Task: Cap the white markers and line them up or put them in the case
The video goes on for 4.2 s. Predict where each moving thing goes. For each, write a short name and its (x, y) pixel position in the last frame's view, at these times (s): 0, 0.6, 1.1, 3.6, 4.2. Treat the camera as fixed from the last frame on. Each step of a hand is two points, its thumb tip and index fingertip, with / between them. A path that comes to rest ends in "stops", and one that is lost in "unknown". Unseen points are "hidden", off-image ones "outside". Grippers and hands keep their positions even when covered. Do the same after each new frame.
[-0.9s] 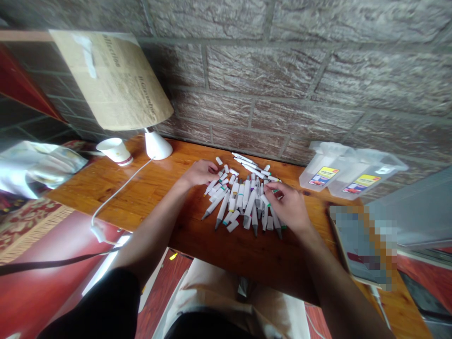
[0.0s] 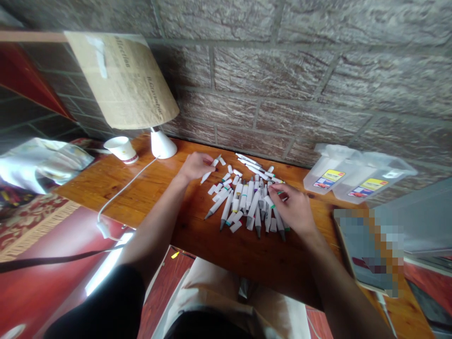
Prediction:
white marker with grey ends: (209, 172) (220, 164) (222, 164) (193, 165) hidden
left hand: (215, 170)/(215, 167) (219, 165)/(224, 158) (222, 170)/(227, 159) (193, 164)/(193, 163) (199, 158)/(197, 158)

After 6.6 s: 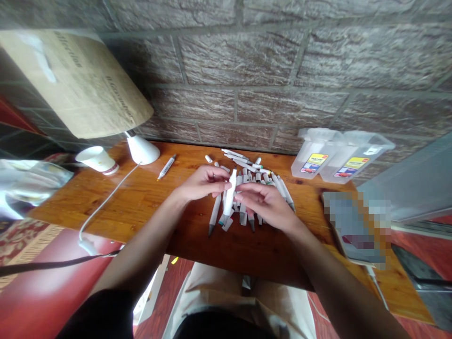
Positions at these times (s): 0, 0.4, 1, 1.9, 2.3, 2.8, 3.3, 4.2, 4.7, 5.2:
white marker with grey ends: (230, 193) (240, 192) (236, 190) (240, 187) (238, 185) (196, 154) (180, 164) (170, 164) (164, 164) (161, 167)
left hand: (236, 189)/(230, 189) (242, 190)/(237, 190) (236, 185)/(238, 186) (240, 187)/(241, 186) (238, 186)/(240, 182) (200, 154)/(199, 153) (184, 166)/(180, 165) (174, 166)/(170, 165) (167, 163)/(164, 160) (201, 159)/(201, 160)
right hand: (235, 198)/(233, 194) (232, 204)/(230, 198) (234, 203)/(230, 197) (240, 193)/(231, 192) (239, 190)/(235, 191) (247, 178)/(244, 184) (247, 178)/(244, 186) (246, 179)/(244, 187) (247, 180)/(246, 188) (235, 197)/(232, 198)

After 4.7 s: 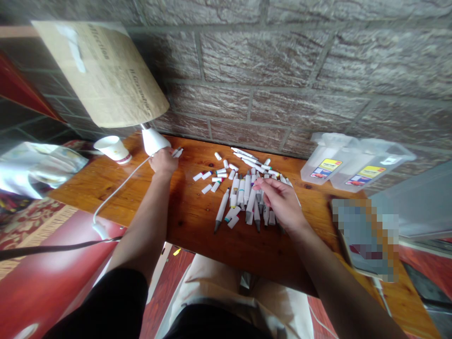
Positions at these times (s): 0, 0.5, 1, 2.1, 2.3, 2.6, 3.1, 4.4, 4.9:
white marker with grey ends: (222, 209) (222, 209) (222, 209) (214, 206) (214, 194) (197, 164) (186, 158) (179, 156) (179, 158)
left hand: (178, 157)/(175, 153) (212, 156)/(211, 157) (211, 166)/(205, 174) (225, 201)/(214, 202) (221, 187)/(214, 191) (200, 160)/(198, 164) (190, 157)/(185, 156) (177, 158)/(176, 159) (194, 156)/(192, 157)
right hand: (257, 179)/(255, 187) (244, 196)/(241, 196) (241, 200)/(236, 201) (256, 187)/(253, 187) stops

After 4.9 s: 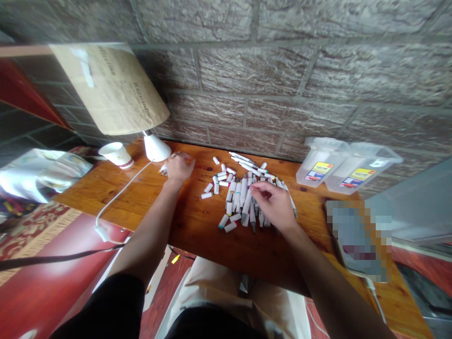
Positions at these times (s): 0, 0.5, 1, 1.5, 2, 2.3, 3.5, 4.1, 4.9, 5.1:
white marker with grey ends: (247, 202) (247, 202) (241, 193) stops
left hand: (193, 160)/(191, 161) (236, 181)/(234, 182) (242, 185)/(236, 188) (241, 184)/(236, 189) (240, 186)/(237, 187) (240, 188)/(238, 186) (236, 182)/(237, 185) (238, 184)/(238, 186) (232, 186)/(219, 191) (232, 189)/(219, 193)
right hand: (253, 189)/(249, 189) (251, 190)/(247, 190) (243, 201)/(243, 198) (239, 204)/(241, 202) (239, 204)/(242, 206) (243, 203)/(243, 204) (243, 201)/(240, 191) stops

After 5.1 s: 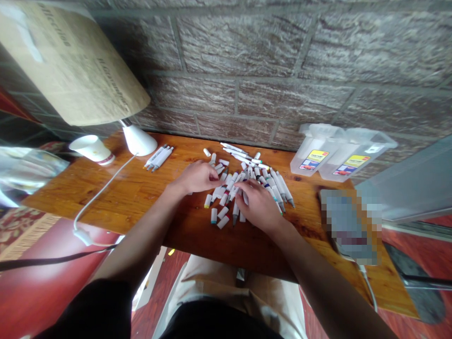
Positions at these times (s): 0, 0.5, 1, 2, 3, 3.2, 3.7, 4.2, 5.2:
white marker with grey ends: hidden (215, 181) (193, 156) (170, 158) (166, 156) stops
left hand: (225, 182)/(212, 188) (223, 182)/(217, 183) (194, 156)/(192, 160) (174, 159)/(165, 159) (172, 157)/(162, 155) (172, 158)/(163, 155) (165, 159)/(159, 150) (170, 158)/(160, 155) (167, 160)/(163, 156)

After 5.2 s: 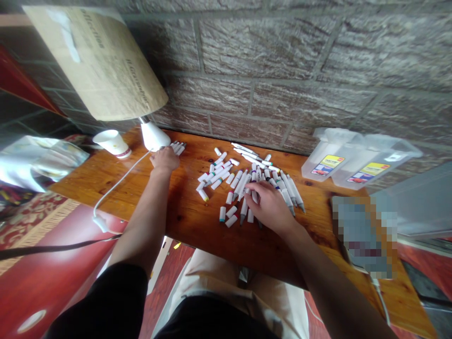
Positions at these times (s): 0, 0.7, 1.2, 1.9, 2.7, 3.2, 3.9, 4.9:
white marker with grey ends: (222, 172) (222, 172) (223, 172) (189, 149) (182, 150) (183, 150) (182, 148) (178, 153)
left hand: (179, 156)/(175, 152) (225, 172)/(222, 173) (222, 174)/(220, 175) (190, 149)/(187, 151) (183, 150)/(179, 152) (184, 149)/(180, 151) (182, 151)/(178, 152) (220, 155)/(218, 146)

